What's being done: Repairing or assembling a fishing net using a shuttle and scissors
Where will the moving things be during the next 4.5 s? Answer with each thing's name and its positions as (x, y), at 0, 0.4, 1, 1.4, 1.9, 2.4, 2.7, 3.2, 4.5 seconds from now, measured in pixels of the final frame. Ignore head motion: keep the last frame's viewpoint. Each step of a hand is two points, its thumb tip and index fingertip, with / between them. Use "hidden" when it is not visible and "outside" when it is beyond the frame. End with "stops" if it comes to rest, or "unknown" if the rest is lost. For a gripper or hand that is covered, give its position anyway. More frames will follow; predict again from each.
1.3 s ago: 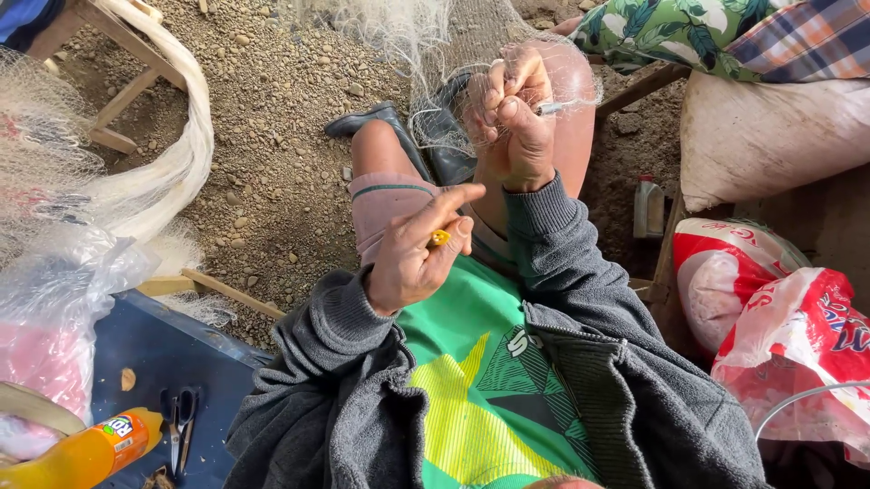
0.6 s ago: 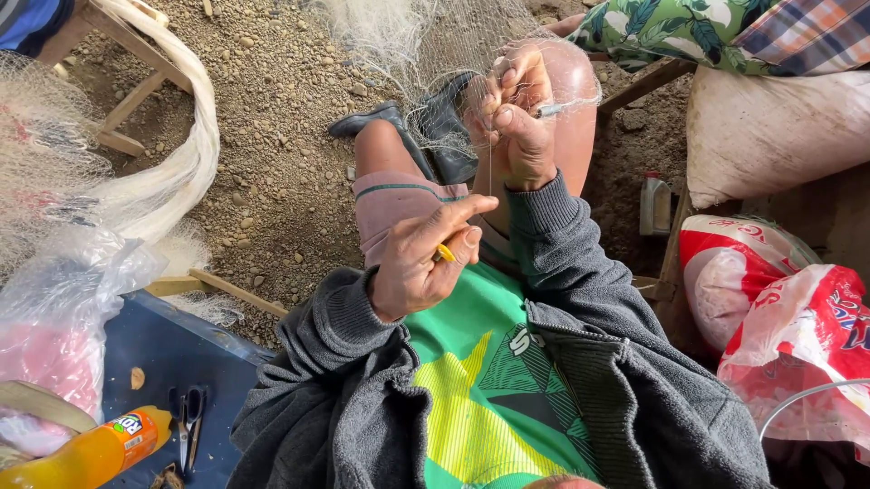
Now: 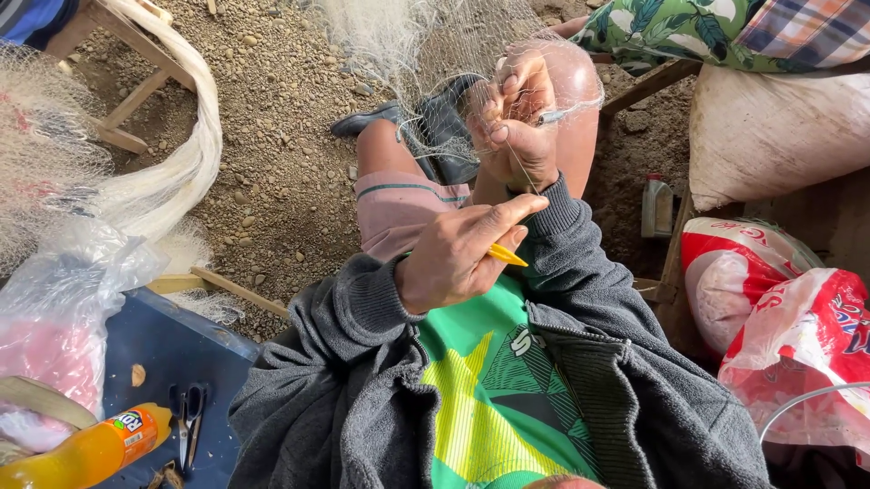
yellow netting shuttle: (500, 253) (524, 240) (541, 223) (504, 175) (461, 99) (455, 95) (444, 89) (440, 85) (438, 79)
translucent fishing net: (469, 71) (469, 70) (473, 69) (486, 55) (491, 55) (491, 50) (488, 45) (485, 41) (481, 37)
left hand: (522, 232)/(543, 200) (538, 220)/(562, 188) (534, 199)/(558, 165) (516, 188)/(512, 104) (445, 106)/(444, 95) (439, 101)/(443, 89) (439, 89)/(443, 73) (427, 83)/(428, 77) (433, 83)/(438, 60)
right hand: (484, 123)/(511, 90) (485, 126)/(517, 92) (486, 120)/(516, 89) (492, 95)/(517, 72) (493, 91)/(514, 75) (486, 91)/(510, 76) (474, 95)/(503, 69) (463, 93)/(487, 66) (459, 91)/(486, 68)

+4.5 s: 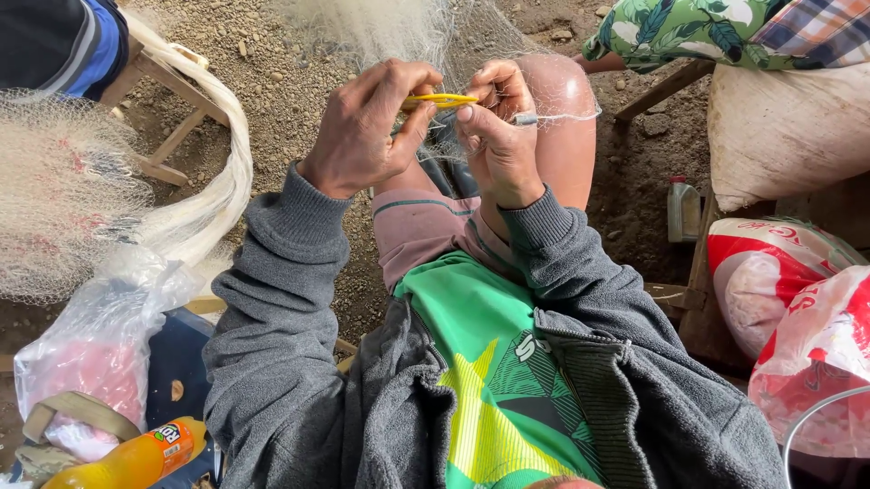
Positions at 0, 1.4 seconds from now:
yellow netting shuttle: (435, 99) (522, 268)
left hand: (431, 103)/(433, 82) (555, 284)/(561, 290)

